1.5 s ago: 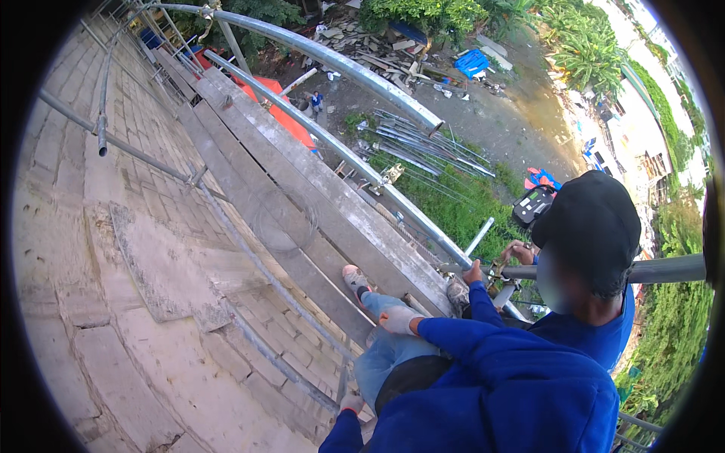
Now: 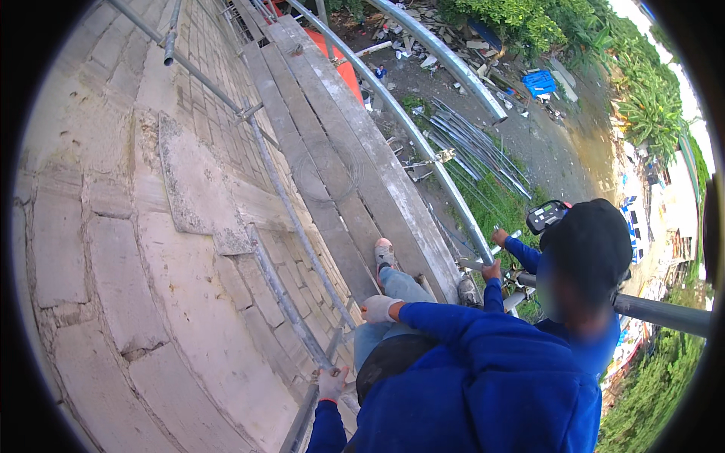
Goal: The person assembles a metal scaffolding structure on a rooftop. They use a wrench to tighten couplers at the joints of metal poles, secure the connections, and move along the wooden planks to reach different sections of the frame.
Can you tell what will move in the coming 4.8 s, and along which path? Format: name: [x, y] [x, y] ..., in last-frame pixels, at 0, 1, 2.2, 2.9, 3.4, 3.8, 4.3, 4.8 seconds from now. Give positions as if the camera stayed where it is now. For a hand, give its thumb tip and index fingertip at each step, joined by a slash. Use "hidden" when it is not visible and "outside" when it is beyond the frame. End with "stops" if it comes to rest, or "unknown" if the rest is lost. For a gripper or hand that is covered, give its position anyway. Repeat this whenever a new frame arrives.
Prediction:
left hand: [346, 368]/[342, 374] [333, 363]/[335, 371] [330, 362]/[329, 360] [331, 362]/[330, 364] [330, 362]/[331, 365] [330, 363]/[332, 367] [332, 361]/[334, 367] [336, 355]/[343, 358]
right hand: [365, 317]/[369, 316] [404, 261]/[405, 259] [398, 286]/[401, 285] [400, 286]/[402, 285] [398, 285]/[400, 283] [397, 284]/[398, 283] [394, 283]/[396, 282] [372, 284]/[376, 281]

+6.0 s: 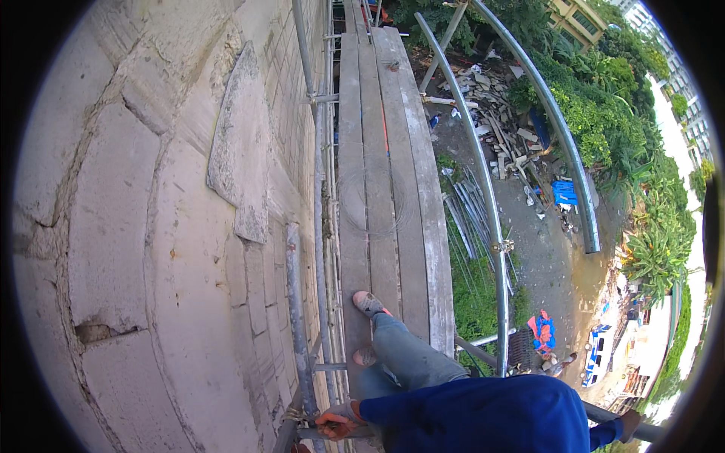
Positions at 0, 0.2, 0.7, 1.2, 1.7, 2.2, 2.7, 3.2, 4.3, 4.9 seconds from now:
left hand: [286, 430]/[287, 430] [279, 419]/[280, 418] [284, 407]/[285, 406] [281, 411]/[282, 410] [280, 408]/[281, 405] [287, 401]/[288, 398] [288, 408]/[289, 404] [294, 415]/[294, 410] [288, 413]/[288, 409] [290, 413]/[287, 411]
right hand: [316, 422]/[327, 426] [313, 425]/[319, 433] [304, 417]/[308, 424] [300, 398]/[302, 403] [311, 382]/[311, 385] [291, 435]/[289, 436] [280, 420]/[281, 429] [329, 406]/[323, 403] [274, 435]/[273, 427] [273, 429]/[281, 430]

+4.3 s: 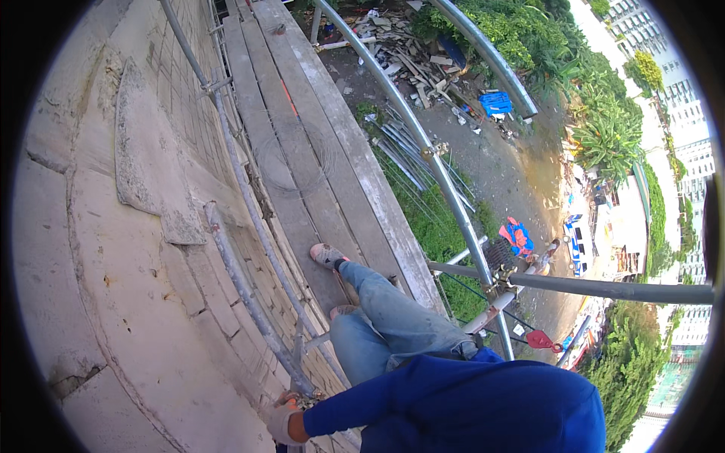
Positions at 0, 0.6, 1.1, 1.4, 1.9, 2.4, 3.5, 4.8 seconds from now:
left hand: [294, 403]/[293, 399] [296, 402]/[293, 401] [299, 404]/[297, 401] [298, 403]/[297, 398] [300, 404]/[297, 397] [299, 401]/[297, 398] [311, 398]/[308, 393] [295, 391]/[300, 387]
right hand: [289, 432]/[286, 424] [284, 425]/[292, 423] [287, 419]/[287, 420] [315, 405]/[319, 407] [322, 393]/[323, 389] [323, 390]/[332, 385] [331, 381]/[340, 375] [329, 385]/[338, 374]

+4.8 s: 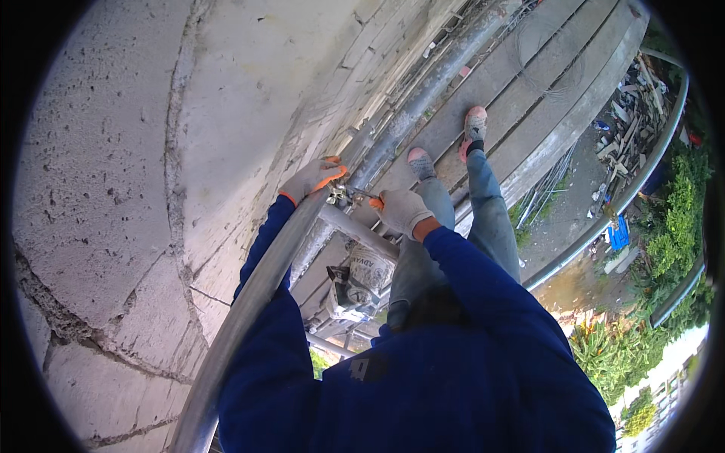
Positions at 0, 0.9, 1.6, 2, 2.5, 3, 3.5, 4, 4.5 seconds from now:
metal wrench: [361, 196] [356, 201] [358, 190] [347, 192] [350, 198] [355, 199] [351, 200] stops
left hand: [344, 170]/[344, 169] [342, 175]/[344, 175] [337, 183]/[337, 181] stops
right hand: [374, 203]/[388, 204] [350, 219]/[367, 221] [368, 199]/[378, 196] [361, 199]/[367, 196] [361, 213]/[368, 216] [366, 204]/[372, 207] [361, 210]/[370, 209] [360, 218]/[363, 215] [358, 219]/[363, 213]

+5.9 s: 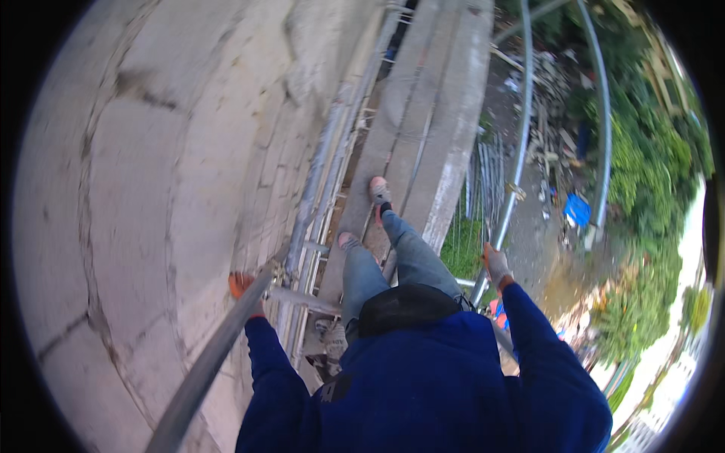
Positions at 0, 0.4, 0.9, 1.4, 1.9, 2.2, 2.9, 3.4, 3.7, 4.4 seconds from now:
metal wrench: [487, 232] [397, 195] [306, 259] [306, 255] [312, 254] [312, 250] [294, 219] [284, 287] [280, 324] [331, 356]
left hand: [237, 279]/[236, 271] [309, 294]/[293, 304] [335, 299]/[331, 308] [335, 300]/[330, 307] [334, 296]/[329, 304] [333, 296]/[330, 302] [326, 286]/[324, 288] [318, 287]/[317, 293] [374, 327]/[385, 331] [417, 312]/[421, 305]
right hand: [483, 244]/[481, 255] [407, 209]/[413, 227] [314, 261]/[329, 269] [317, 258]/[327, 264] [317, 255]/[323, 254] [316, 249]/[322, 249] [307, 209]/[311, 214] [312, 280]/[316, 270] [286, 315]/[292, 306] [332, 349]/[334, 344]

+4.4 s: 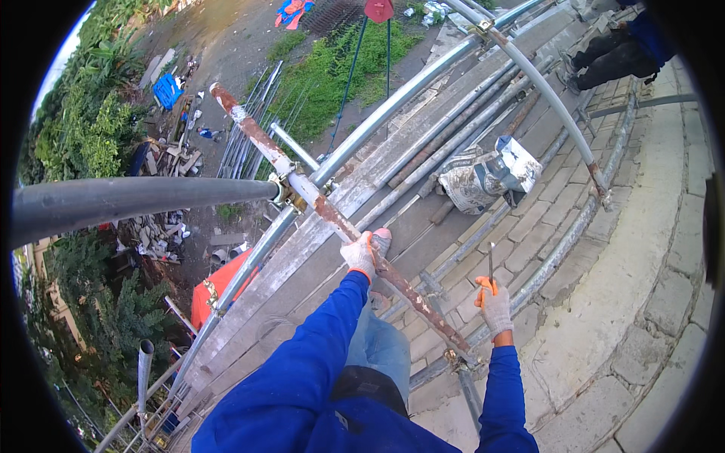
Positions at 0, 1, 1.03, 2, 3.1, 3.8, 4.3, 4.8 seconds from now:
metal wrench: [491, 266] [491, 364] [493, 362] [487, 373] [452, 260] [379, 199] [299, 226] [308, 209]
left hand: [366, 232]/[356, 233] [348, 225]/[346, 232] [347, 224]/[345, 232] [368, 240]/[363, 242] [376, 232]/[370, 236] [394, 232]/[389, 229] [268, 188]/[276, 181] [282, 180]/[292, 177]
right hand: [482, 280]/[476, 280] [502, 373]/[504, 379] [503, 371]/[505, 377] [496, 383]/[500, 392] [454, 275]/[451, 290] [390, 215]/[390, 223] [310, 248]/[309, 248] [313, 236]/[319, 240]

